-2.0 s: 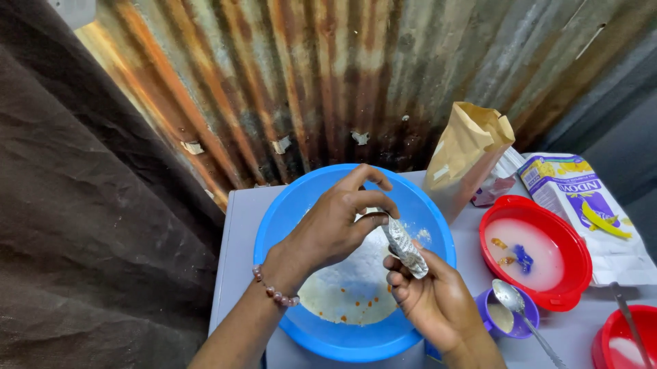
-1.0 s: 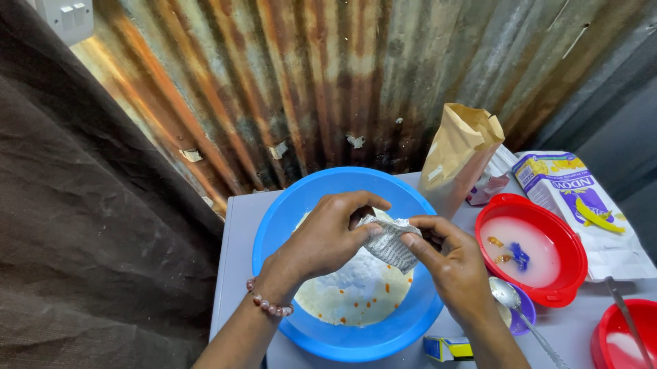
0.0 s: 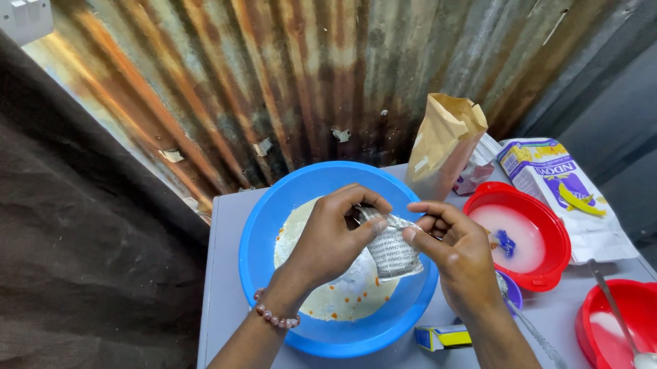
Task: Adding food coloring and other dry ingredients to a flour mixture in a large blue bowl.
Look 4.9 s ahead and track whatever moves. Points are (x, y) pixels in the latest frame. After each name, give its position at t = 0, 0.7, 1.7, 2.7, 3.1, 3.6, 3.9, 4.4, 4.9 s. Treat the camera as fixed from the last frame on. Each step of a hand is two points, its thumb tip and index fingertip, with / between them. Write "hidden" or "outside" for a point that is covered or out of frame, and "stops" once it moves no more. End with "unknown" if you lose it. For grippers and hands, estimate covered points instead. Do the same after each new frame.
silver foil sachet: (392, 247) (457, 303) (492, 309) (470, 353) (467, 333) (473, 356) (450, 353) (449, 351) (434, 358)
small yellow and blue box: (442, 337) (442, 337) hidden (454, 333) (449, 340) (457, 336) (452, 332) (448, 337) (448, 356)
left hand: (383, 219)/(389, 215) (443, 269)/(461, 277) (511, 344)/(489, 335) (430, 357)/(446, 343) (437, 354)/(441, 320) (442, 355)/(439, 316) (436, 361)/(441, 318) outside/(446, 325) (440, 360)/(439, 351)
right hand: (405, 232)/(408, 207) (472, 295)/(470, 286) (513, 305)/(510, 295) (493, 354)/(488, 346) (492, 342)/(492, 332) (500, 350)/(488, 346) (478, 342)/(463, 335) (477, 347)/(467, 343) (463, 365)/(475, 351)

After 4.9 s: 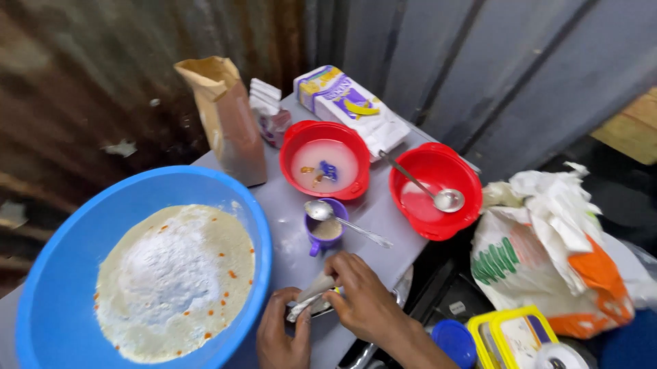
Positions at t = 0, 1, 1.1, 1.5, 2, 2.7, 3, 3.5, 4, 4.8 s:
silver foil sachet: (301, 309) outside outside outside hidden hidden hidden hidden hidden hidden
small yellow and blue box: (317, 296) outside outside outside outside outside outside outside outside outside
left hand: (306, 307)/(303, 300) outside outside outside outside outside outside outside unknown
right hand: (327, 296)/(327, 279) outside outside outside outside outside outside outside outside outside

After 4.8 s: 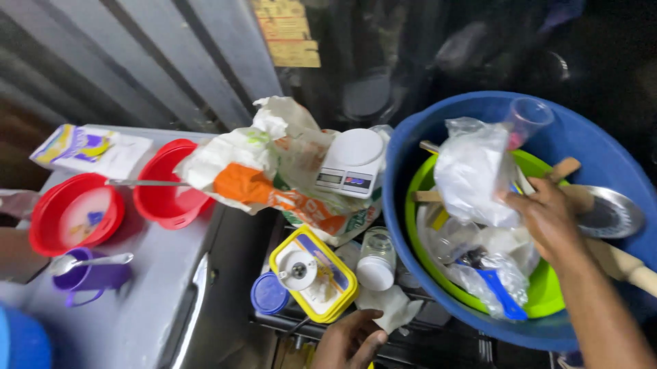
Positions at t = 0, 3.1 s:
metal ladle: (154, 183) (96, 179)
left hand: (385, 333)/(384, 316) outside/(118, 355)
right hand: (503, 193)/(511, 185) (117, 208)/(121, 193)

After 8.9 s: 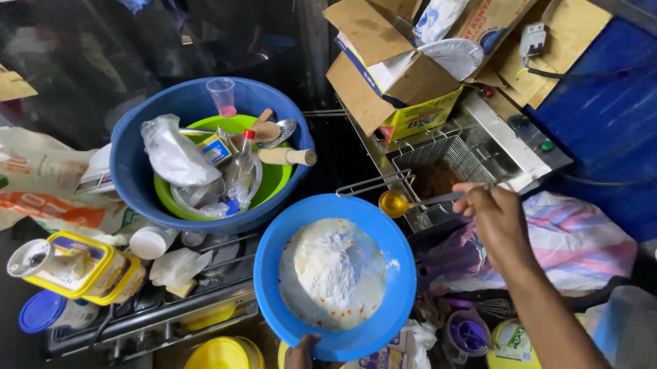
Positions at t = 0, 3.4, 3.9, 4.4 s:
metal ladle: (424, 201) (464, 163) (467, 157) (398, 216)
right hand: (474, 195)/(452, 194) (500, 149)/(490, 154) (510, 135)/(498, 142) (449, 197)/(433, 200)

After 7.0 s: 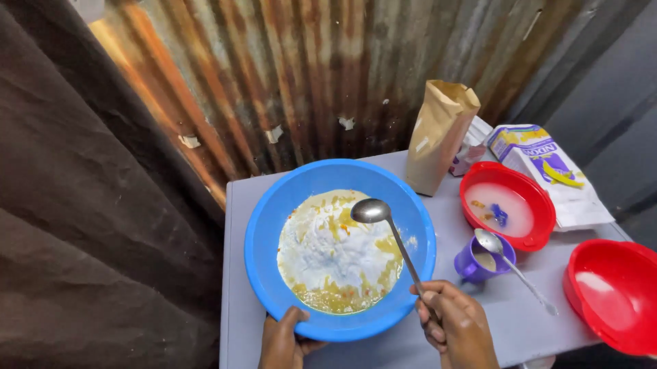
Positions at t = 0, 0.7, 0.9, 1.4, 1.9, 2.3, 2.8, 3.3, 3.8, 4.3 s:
large light blue mixing bowl of flour: (340, 250) (334, 219) (332, 219) (328, 220) (332, 220) stops
metal ladle: (398, 244) (398, 232) (399, 230) (411, 237) (406, 238) (411, 244) (414, 244) (414, 245) (432, 211) (417, 223)
left hand: (304, 317)/(292, 298) (277, 246)/(244, 238) (274, 227)/(235, 212) (265, 234)/(238, 209) (262, 235)/(241, 209) stops
right hand: (429, 308)/(413, 301) (414, 267)/(409, 288) (414, 264)/(404, 286) (417, 274)/(406, 298) (419, 270)/(417, 297) (428, 273)/(422, 299) (427, 275)/(417, 300) (426, 276)/(416, 300) (440, 247)/(422, 276) (425, 259)/(419, 293)

